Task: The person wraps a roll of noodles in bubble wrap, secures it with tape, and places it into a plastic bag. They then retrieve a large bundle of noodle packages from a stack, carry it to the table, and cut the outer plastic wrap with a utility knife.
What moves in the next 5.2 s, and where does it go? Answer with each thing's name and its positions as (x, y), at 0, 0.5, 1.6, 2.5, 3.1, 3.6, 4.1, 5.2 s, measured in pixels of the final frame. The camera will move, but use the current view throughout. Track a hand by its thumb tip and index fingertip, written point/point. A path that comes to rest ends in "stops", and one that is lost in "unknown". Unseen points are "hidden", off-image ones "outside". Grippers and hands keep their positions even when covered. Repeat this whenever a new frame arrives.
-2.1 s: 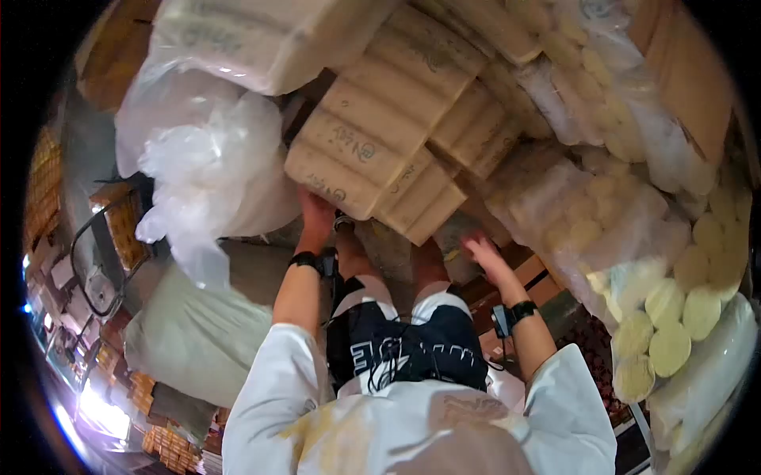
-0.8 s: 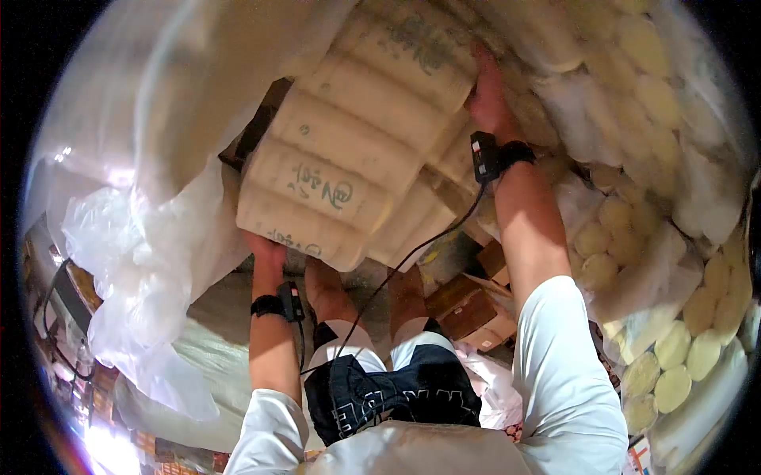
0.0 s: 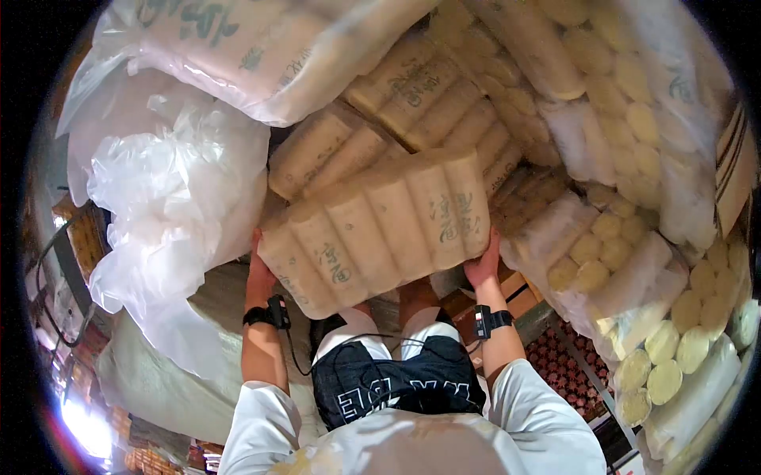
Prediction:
large plastic-wrapped bundle of noodle rolls: (376, 228) (378, 232) (366, 276) (332, 341) (294, 347) (262, 345) (266, 329) (266, 342)
left hand: (255, 229)/(277, 223) (261, 241)/(279, 236) (264, 269)/(273, 263) (243, 376)/(253, 366) (238, 404)/(244, 390) (225, 427)/(227, 411) (203, 398)/(207, 380) (176, 302)/(187, 299)
right hand: (487, 226)/(476, 217) (483, 187)/(468, 188) unknown

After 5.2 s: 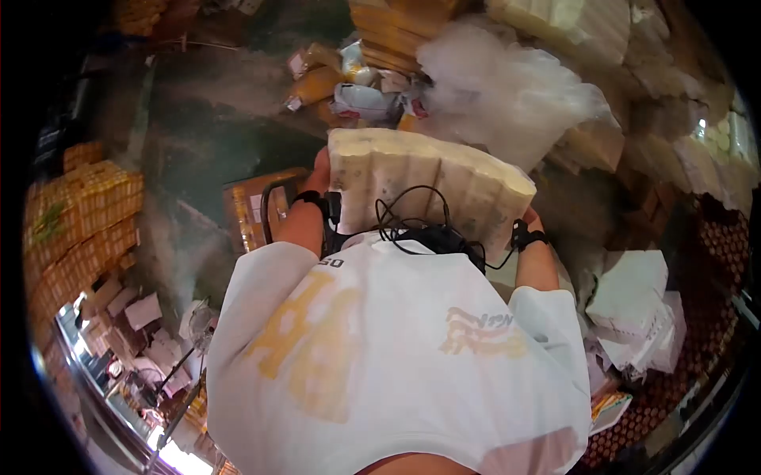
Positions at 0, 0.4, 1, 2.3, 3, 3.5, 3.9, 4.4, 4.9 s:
large plastic-wrapped bundle of noodle rolls: (428, 190) (419, 166) (417, 136) (232, 60) outside outside outside outside outside
left hand: (331, 144)/(342, 147) (317, 126)/(333, 127) (304, 119)/(317, 117) (199, 124)/(209, 114) (194, 18)/(205, 15) outside (176, 9)/(185, 6) (185, 23)/(195, 20) (176, 21)/(184, 20)
right hand: (521, 198)/(511, 197) (511, 186)/(504, 185) (516, 155)/(507, 158) outside outside outside outside outside outside

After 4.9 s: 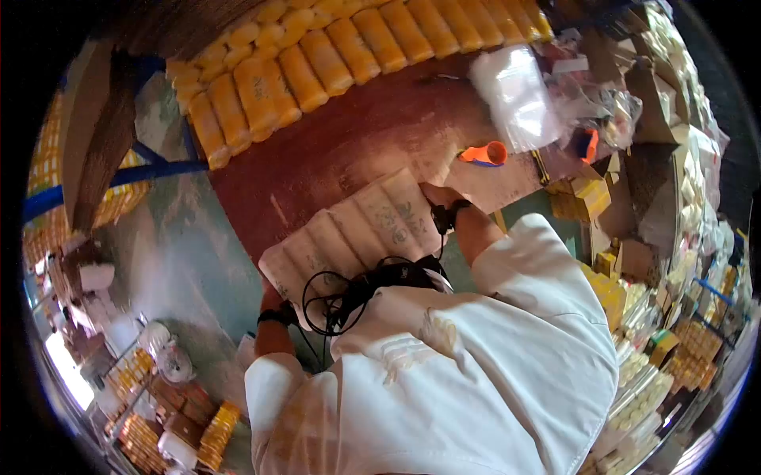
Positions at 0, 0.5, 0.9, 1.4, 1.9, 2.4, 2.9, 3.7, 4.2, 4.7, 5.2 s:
large plastic-wrapped bundle of noodle rolls: (351, 240) (355, 226) (351, 227) (351, 227) (351, 227) (351, 224) (345, 232) stops
yellow and black utility knife: (540, 166) (540, 166) (540, 166) (538, 158) (529, 164) (484, 208) (349, 220) (345, 211) (346, 207) (350, 220) (355, 226)
left hand: (273, 265)/(285, 268) (270, 259)/(277, 255) (303, 294)/(309, 290) (359, 333)/(361, 320) (339, 280)/(331, 275) (323, 249)/(304, 232) (313, 259)/(299, 240) stops
right hand: (420, 190)/(420, 193) (457, 253)/(452, 258) (476, 234)/(472, 235) (541, 171)/(549, 167) (523, 176)/(529, 180) (477, 221)/(478, 217) (346, 238)/(359, 220) (341, 227)/(353, 216) (343, 227)/(353, 211) (348, 239)/(360, 224) (352, 242)/(364, 229)

